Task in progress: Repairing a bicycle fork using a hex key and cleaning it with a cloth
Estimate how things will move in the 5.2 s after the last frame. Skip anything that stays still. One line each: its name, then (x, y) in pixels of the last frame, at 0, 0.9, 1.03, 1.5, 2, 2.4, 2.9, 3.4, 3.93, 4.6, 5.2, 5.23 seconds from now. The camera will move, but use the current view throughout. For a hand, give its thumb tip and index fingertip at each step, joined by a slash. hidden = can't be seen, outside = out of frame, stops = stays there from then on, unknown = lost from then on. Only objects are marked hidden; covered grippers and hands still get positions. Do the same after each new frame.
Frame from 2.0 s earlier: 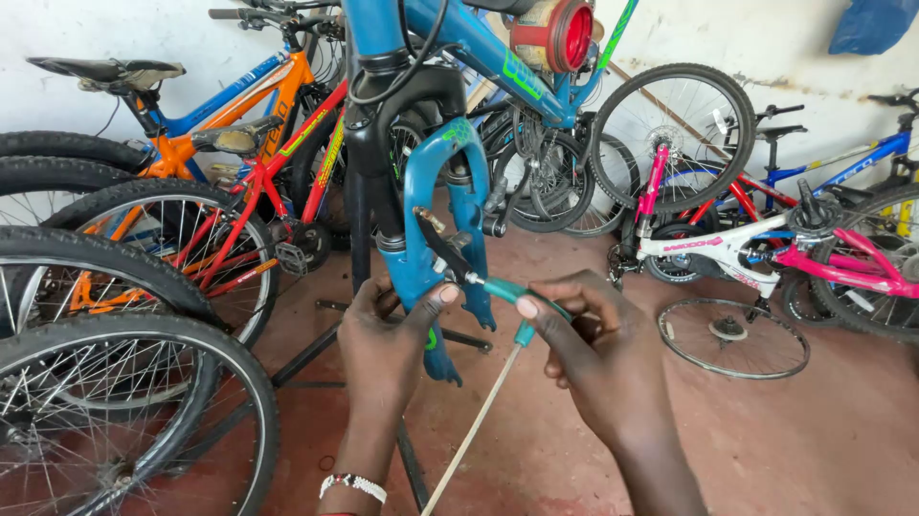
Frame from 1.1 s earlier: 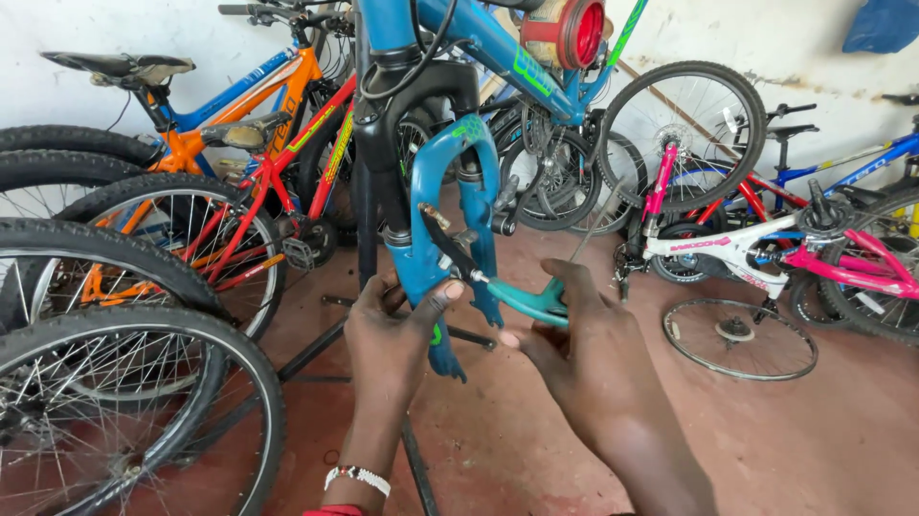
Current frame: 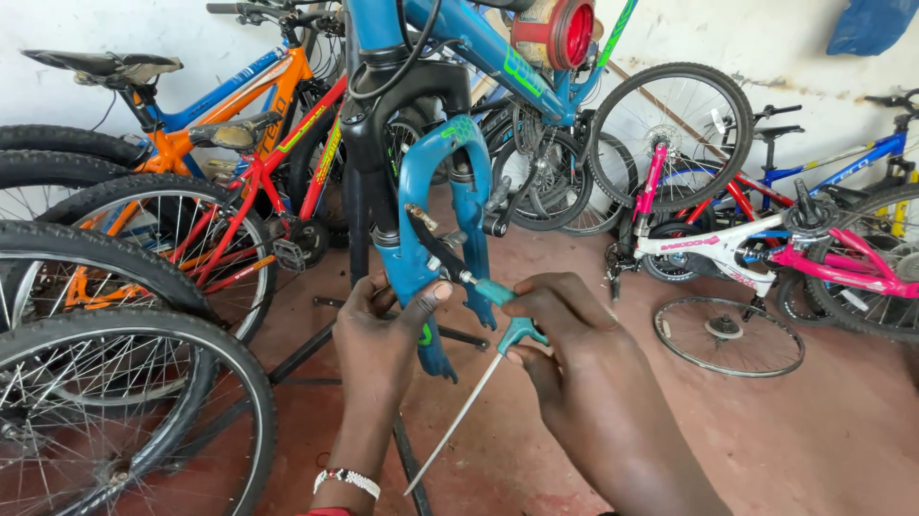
teal T-handle hex key: (514, 324) (520, 296) (526, 311) (520, 308) (505, 322) (515, 312) (496, 301) (503, 314) (506, 323) (511, 311) stops
right hand: (524, 348)/(504, 308) (519, 291)/(550, 260) (538, 285)/(557, 282) (512, 324)/(522, 295) (518, 301)/(515, 310) (493, 317)/(505, 297) (516, 313)/(495, 292) (515, 289)/(498, 286) (482, 367)/(485, 285) (496, 319)/(486, 283) (518, 257)/(524, 322) (525, 252)/(523, 293)

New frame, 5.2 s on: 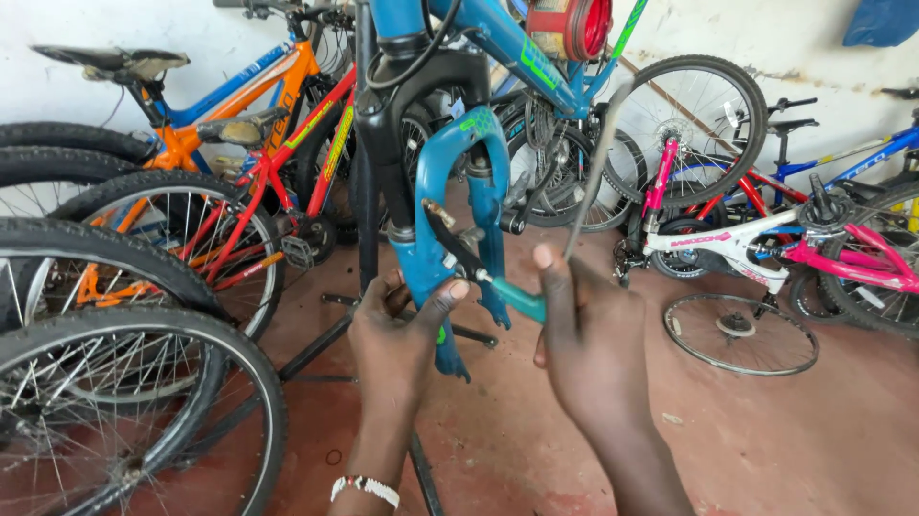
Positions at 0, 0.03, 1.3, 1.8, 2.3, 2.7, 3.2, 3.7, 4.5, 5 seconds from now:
teal T-handle hex key: (537, 304) (537, 302) (530, 306) (542, 301) (535, 297) (507, 296) (496, 291) (494, 293) (615, 239) (603, 240)
left hand: (460, 283)/(434, 283) (460, 283)/(433, 284) (459, 281)/(436, 285) (460, 284)/(431, 278) (463, 284)/(434, 282) (456, 285)/(426, 283) (456, 284)/(430, 281) (449, 287)/(417, 276) (480, 304)/(500, 324) (551, 278)/(553, 231)
right hand: (544, 252)/(549, 321) (550, 247)/(547, 290) (496, 323)/(536, 319) (568, 248)/(540, 348) (561, 269)/(659, 212) (483, 295)/(506, 289) (487, 282)/(491, 280) (477, 287)/(496, 300) (513, 289)/(497, 263) (555, 300)/(533, 303)

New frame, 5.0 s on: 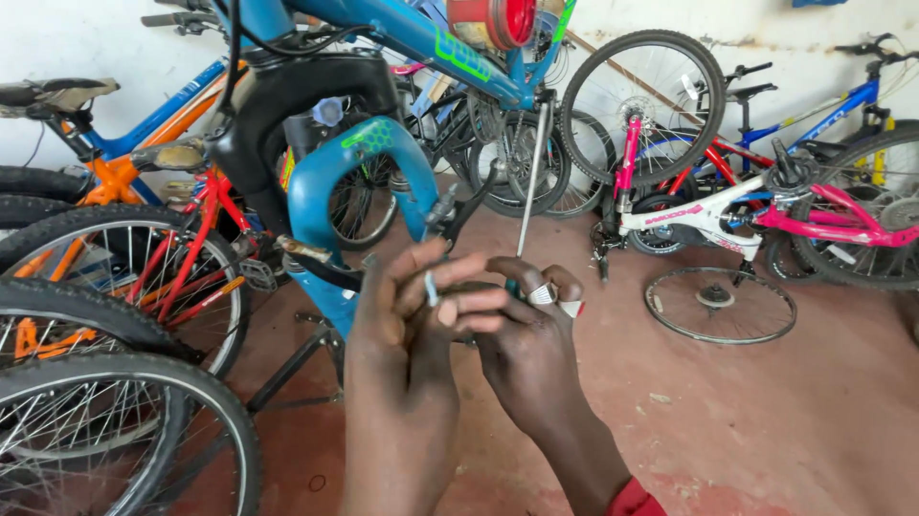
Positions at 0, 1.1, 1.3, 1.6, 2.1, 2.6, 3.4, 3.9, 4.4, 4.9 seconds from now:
teal T-handle hex key: (521, 247) (518, 245) (517, 246) (514, 250) (494, 249) (505, 244) (473, 249) (483, 254) (504, 251) (516, 258)
small silver brake bolt: (431, 288) hidden hidden (535, 341) hidden hidden hidden hidden (513, 323) (494, 293)
left hand: (446, 306)/(444, 251) (506, 313)/(526, 307) (507, 320)/(529, 304) (514, 329)/(540, 316) (498, 305)/(510, 292) (515, 318)/(516, 293) (479, 349)/(501, 337) (500, 355)/(518, 330) (498, 333)/(502, 313) (483, 300)/(486, 277)
right hand: (477, 319)/(451, 325) (472, 325)/(456, 320) (476, 331)/(456, 324) (476, 344)/(472, 346) (462, 341)/(447, 323) (474, 332)/(458, 329) (469, 350)/(466, 368) (484, 362)/(468, 357) (461, 339)/(457, 344) (497, 318)/(491, 333)

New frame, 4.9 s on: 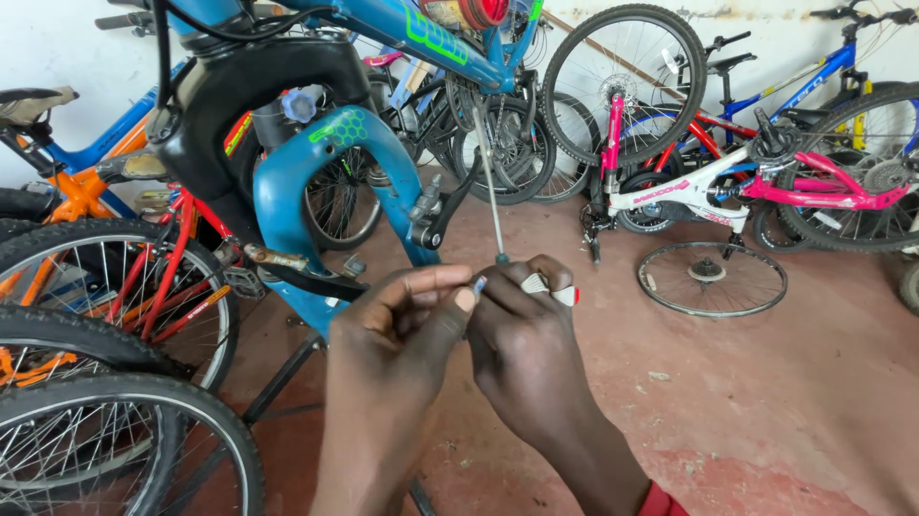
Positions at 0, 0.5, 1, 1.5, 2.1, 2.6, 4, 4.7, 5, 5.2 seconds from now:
teal T-handle hex key: (500, 247) (588, 260) (559, 245) (508, 266) (508, 266) (489, 263) (492, 274) (488, 275) (494, 271) (495, 266)
small silver brake bolt: (478, 287) (449, 265) (447, 247) (447, 241) (441, 241) (439, 244) (435, 242) (429, 241) (427, 243) (436, 243)
left hand: (467, 295)/(469, 270) (444, 276)/(456, 249) (448, 257)/(446, 240) (445, 252)/(449, 240) (443, 250)/(447, 243) (443, 253)/(448, 236) (466, 260)/(473, 234) (451, 258)/(475, 237) (448, 254)/(465, 241) (454, 256)/(459, 254)
right hand: (484, 313)/(479, 329) (563, 256)/(595, 198) (541, 254)/(540, 215) (501, 277)/(494, 238) (505, 273)/(503, 256) (509, 264)/(487, 250) (496, 243)/(506, 256) (488, 310)/(485, 267) (507, 237)/(559, 218) (500, 271)/(517, 279)

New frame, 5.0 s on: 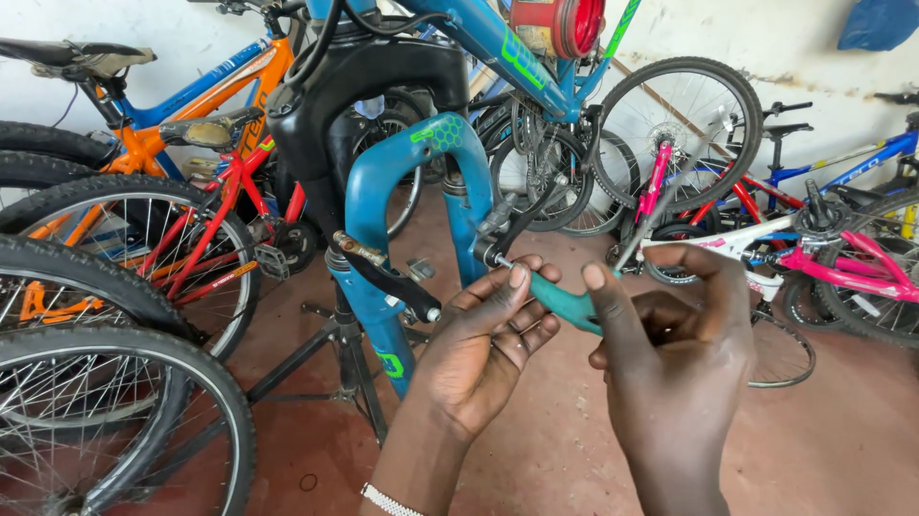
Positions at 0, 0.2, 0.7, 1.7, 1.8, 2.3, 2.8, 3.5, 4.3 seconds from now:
teal T-handle hex key: (574, 304) (567, 298) (572, 306) (571, 309) (571, 308) (583, 303) (578, 338) (578, 351) (566, 323)
small silver brake bolt: (505, 262) (510, 263) (511, 261) (508, 265) (509, 265) (518, 271) (525, 280) (516, 280) (508, 276)
left hand: (523, 277)/(538, 266) (526, 280)/(529, 278) (525, 319)/(544, 285) (545, 285)/(548, 310) (547, 299)/(552, 332) (375, 259)/(376, 306) (387, 292)/(398, 305) (384, 293)/(391, 262) (398, 335)/(423, 353)
right hand: (597, 272)/(653, 263) (573, 304)/(587, 315) (604, 285)/(562, 344) (566, 334)/(582, 368) (574, 330)/(572, 355) (636, 313)/(607, 304) (550, 348)/(572, 341) (584, 379)/(547, 338) (588, 292)/(639, 294)

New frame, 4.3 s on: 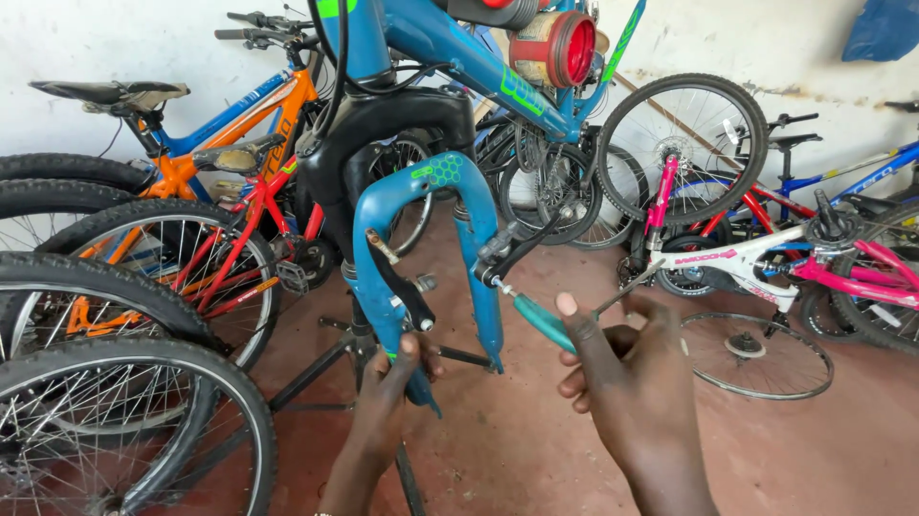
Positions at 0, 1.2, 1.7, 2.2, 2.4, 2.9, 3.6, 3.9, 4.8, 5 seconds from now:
teal T-handle hex key: (553, 325) (563, 319) (573, 330) (551, 341) (568, 324) (570, 335) (553, 355) (541, 329) (549, 348) (545, 356)
small silver brake bolt: (503, 285) (512, 297) (515, 293) (510, 290) (514, 289) (514, 293) (509, 298) (511, 300) (510, 302) (503, 302)
left hand: (409, 338)/(431, 354) (404, 390)/(426, 373) (404, 383)/(423, 365) (401, 384)/(406, 413) (426, 378)/(425, 399) (572, 351)/(592, 347) (518, 367)/(523, 390) (370, 315)/(409, 381) (569, 365)/(537, 365) (542, 365)/(536, 383)
right hand: (568, 297)/(617, 300) (611, 356)/(591, 314) (616, 307)/(640, 302) (572, 337)/(563, 344) (586, 339)/(571, 342) (573, 353)/(564, 384) (553, 391)/(559, 350) (564, 360)/(565, 355) (544, 401)/(559, 360) (532, 391)/(561, 343)

